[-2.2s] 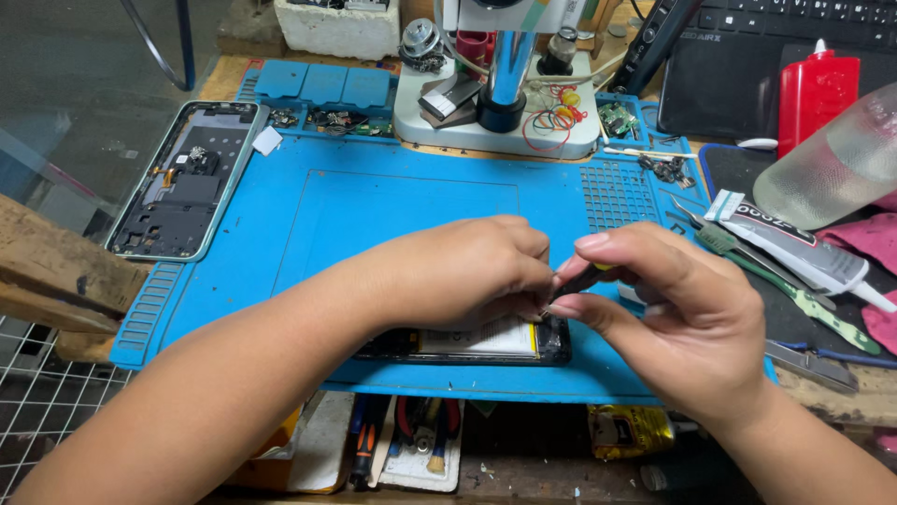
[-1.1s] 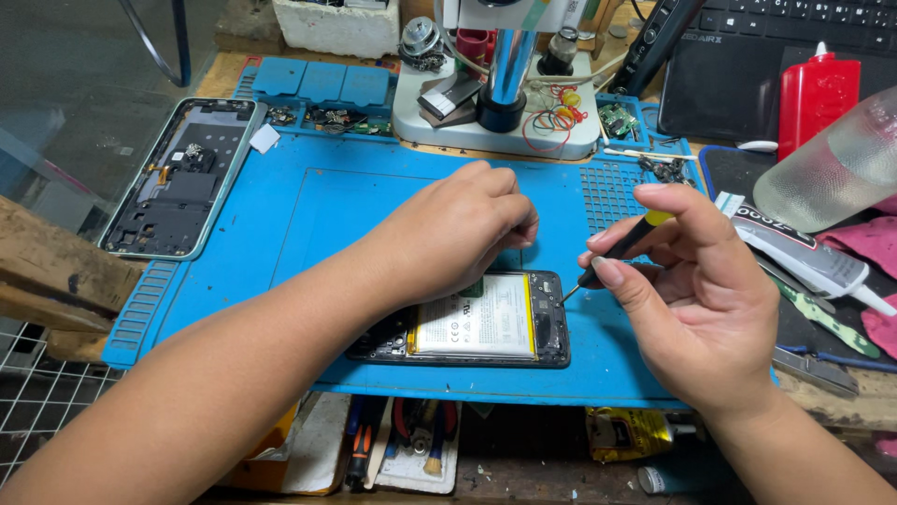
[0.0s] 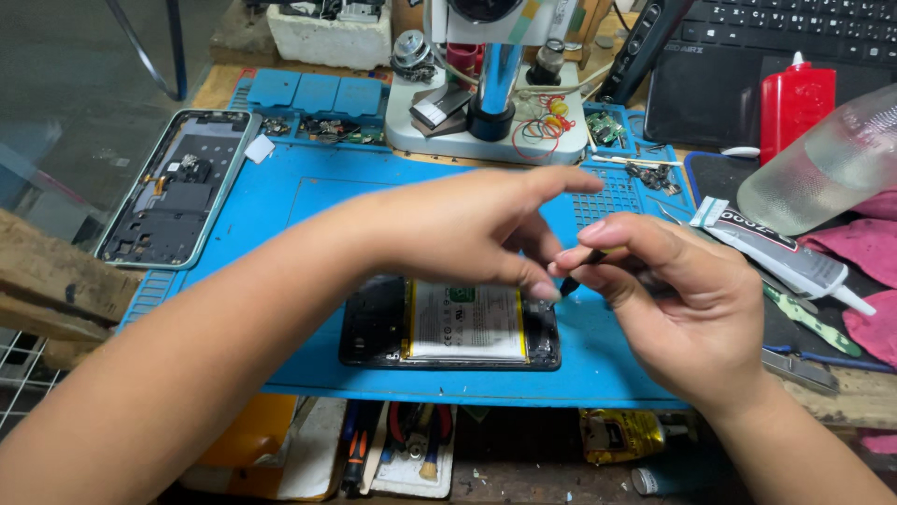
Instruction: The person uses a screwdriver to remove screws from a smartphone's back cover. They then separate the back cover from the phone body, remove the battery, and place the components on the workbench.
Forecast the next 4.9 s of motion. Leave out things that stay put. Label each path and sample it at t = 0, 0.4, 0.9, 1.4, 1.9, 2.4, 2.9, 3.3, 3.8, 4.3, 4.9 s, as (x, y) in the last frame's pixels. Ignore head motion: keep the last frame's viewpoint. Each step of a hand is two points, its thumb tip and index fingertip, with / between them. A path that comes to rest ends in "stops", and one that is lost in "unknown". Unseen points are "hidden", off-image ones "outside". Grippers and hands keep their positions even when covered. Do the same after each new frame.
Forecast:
black screwdriver with yellow cap: (579, 274) (601, 264) (587, 263) (598, 256) (598, 260) (592, 260) (612, 248) (655, 243) (664, 249) (671, 253) (656, 251)
left hand: (543, 290)/(600, 186) (591, 286)/(647, 170) (571, 300)/(642, 169) (575, 301)/(639, 162) (598, 298)/(647, 177) (560, 307)/(613, 217) (543, 298)/(551, 293) (539, 303)/(550, 295) (547, 304)/(546, 295) (549, 301)/(552, 293) (542, 287)/(552, 286)
right hand: (591, 268)/(590, 234) (601, 255)/(621, 213) (603, 263)/(603, 217) (602, 264)/(618, 217) (583, 279)/(612, 235) (576, 287)/(617, 208) (593, 269)/(645, 196) (631, 251)/(716, 186) (638, 256)/(737, 199) (640, 258)/(742, 208) (629, 259)/(717, 198)

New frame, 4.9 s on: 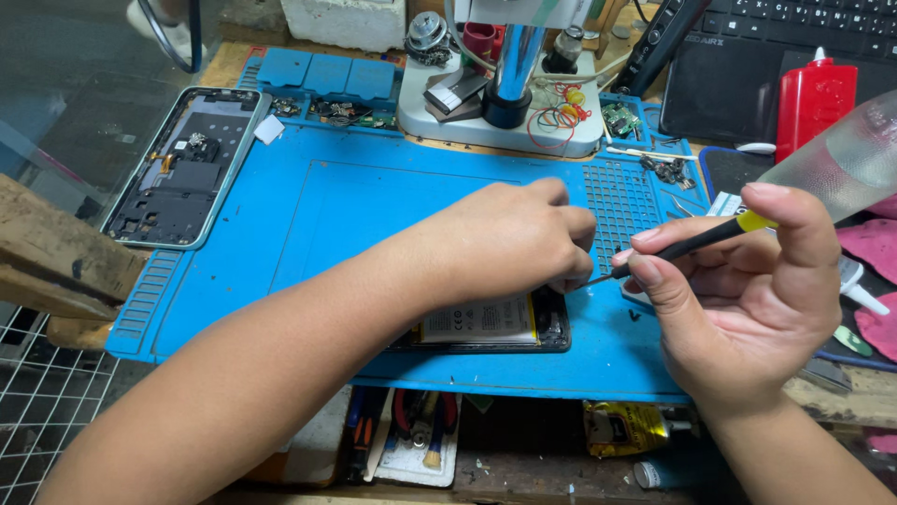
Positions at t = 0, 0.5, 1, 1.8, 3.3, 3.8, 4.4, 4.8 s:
black screwdriver with yellow cap: (676, 250) (673, 255) (674, 253) (611, 256) (593, 255) (614, 249) (607, 256) (599, 260)
left hand: (553, 285)/(562, 283) (553, 296)/(559, 286) (546, 297)/(555, 292) (498, 213)/(502, 210) (572, 284)/(652, 158) (582, 298)/(641, 167) (583, 318)/(628, 190) (572, 278)/(652, 169)
right hand: (646, 258)/(742, 197) (647, 263)/(747, 204) (643, 261)/(744, 204) (595, 276)/(641, 200) (614, 259)/(600, 213) (595, 260)/(614, 224) (582, 273)/(598, 231) (606, 255)/(599, 211)

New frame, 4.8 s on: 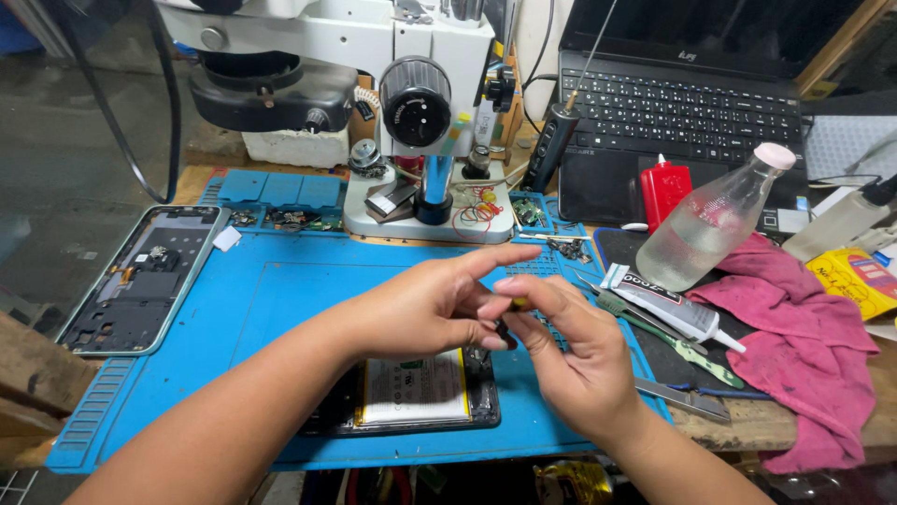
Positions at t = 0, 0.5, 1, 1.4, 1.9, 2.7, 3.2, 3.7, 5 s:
black screwdriver with yellow cap: (506, 325) (502, 329) (508, 322) (516, 307) (517, 315) (512, 314) (510, 315) (493, 309) (504, 311)
left hand: (493, 342)/(542, 251) (491, 361)/(539, 254) (495, 345)/(532, 256) (479, 365)/(488, 345) (471, 370)/(479, 351) (427, 303)/(423, 290) (453, 306)/(454, 290) (476, 338)/(490, 286) (500, 346)/(530, 234)
right hand: (512, 321)/(500, 287) (515, 329)/(507, 300) (515, 329)/(512, 287) (505, 329)/(516, 267) (513, 330)/(530, 269) (506, 332)/(522, 274) (506, 333)/(518, 276) (497, 304)/(493, 271) (513, 307)/(506, 280)

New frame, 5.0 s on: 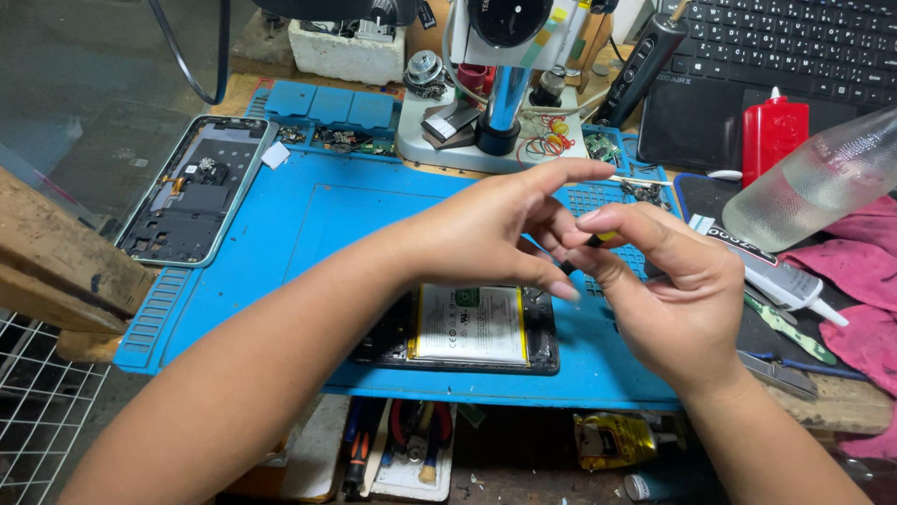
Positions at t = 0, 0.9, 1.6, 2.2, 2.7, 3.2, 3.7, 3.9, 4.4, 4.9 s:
black screwdriver with yellow cap: (577, 258) (569, 263) (568, 262) (579, 255) (598, 243) (568, 253) (561, 252) (557, 253) (555, 235) (565, 239)
left hand: (568, 297)/(619, 171) (546, 293)/(618, 205) (525, 307)/(533, 288) (520, 295)/(536, 292) (522, 267)/(526, 263) (492, 252)/(498, 245) (507, 264)/(507, 249) (516, 265)/(524, 252) (559, 252)/(596, 197) (567, 276)/(589, 173)
right hand: (588, 254)/(586, 222) (589, 264)/(581, 223) (574, 270)/(573, 222) (568, 273)/(583, 211) (586, 262)/(625, 193) (563, 269)/(576, 214) (559, 267)/(564, 211) (554, 265)/(559, 220) (561, 222)/(551, 185) (556, 233)/(563, 206)

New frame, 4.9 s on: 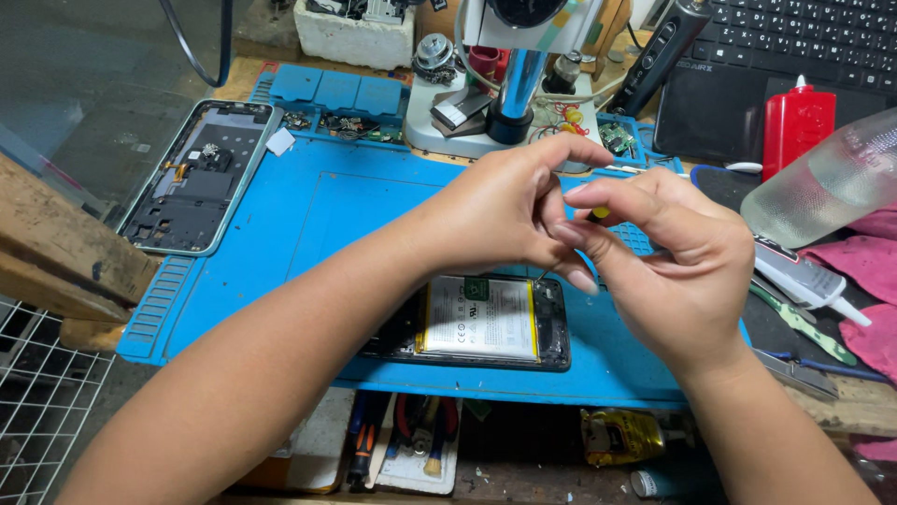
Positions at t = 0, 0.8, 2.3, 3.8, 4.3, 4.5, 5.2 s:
black screwdriver with yellow cap: (582, 236) (577, 239) (572, 248) (600, 262) (604, 260) (607, 258) (597, 272)
opened black smartphone with white battery: (464, 321) (464, 321) (464, 321) (464, 339) (463, 331) (463, 331) (464, 339)
left hand: (582, 274)/(607, 166) (572, 295)/(622, 182) (535, 283)/(521, 262) (543, 296)/(542, 287) (498, 221)/(513, 227) (499, 222)/(508, 226) (500, 391)/(537, 288)
right hand: (572, 229)/(581, 201) (574, 233)/(579, 196) (547, 269)/(580, 191) (576, 277)/(618, 207) (582, 274)/(627, 200) (583, 272)/(633, 201) (574, 288)/(618, 213)

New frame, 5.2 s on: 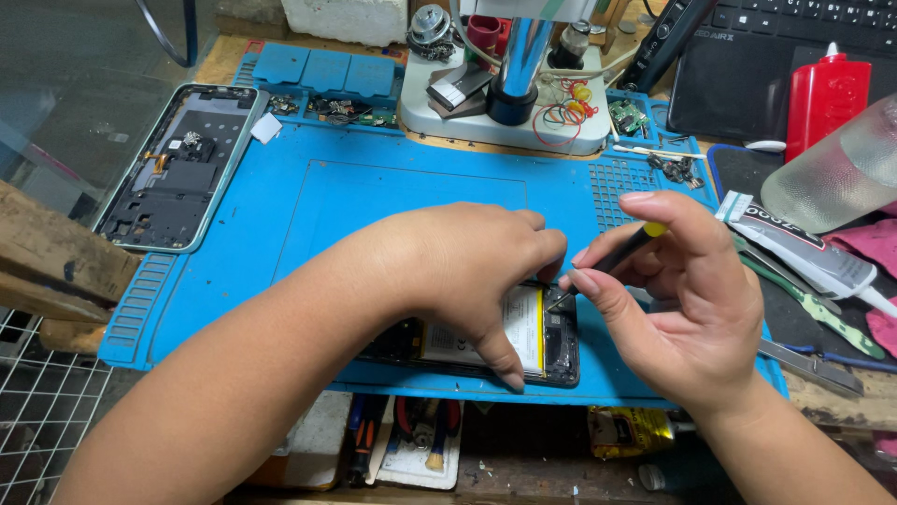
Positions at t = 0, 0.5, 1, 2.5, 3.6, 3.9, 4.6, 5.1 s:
black screwdriver with yellow cap: (608, 262) (597, 272) (576, 279) (596, 273) (690, 250) (694, 242) (687, 246) (693, 250)
left hand: (504, 389)/(543, 278) (506, 384)/(539, 268) (529, 304)/(547, 275) (541, 307)/(552, 299) (535, 260)/(541, 253) (502, 212)/(503, 212) (517, 199)/(513, 183) (550, 223)/(568, 200)
right hand: (583, 280)/(632, 198) (581, 294)/(614, 227) (587, 284)/(581, 234) (590, 274)/(612, 227) (682, 249)/(765, 200) (683, 241)/(762, 192) (675, 245)/(753, 190) (675, 250)/(751, 236)

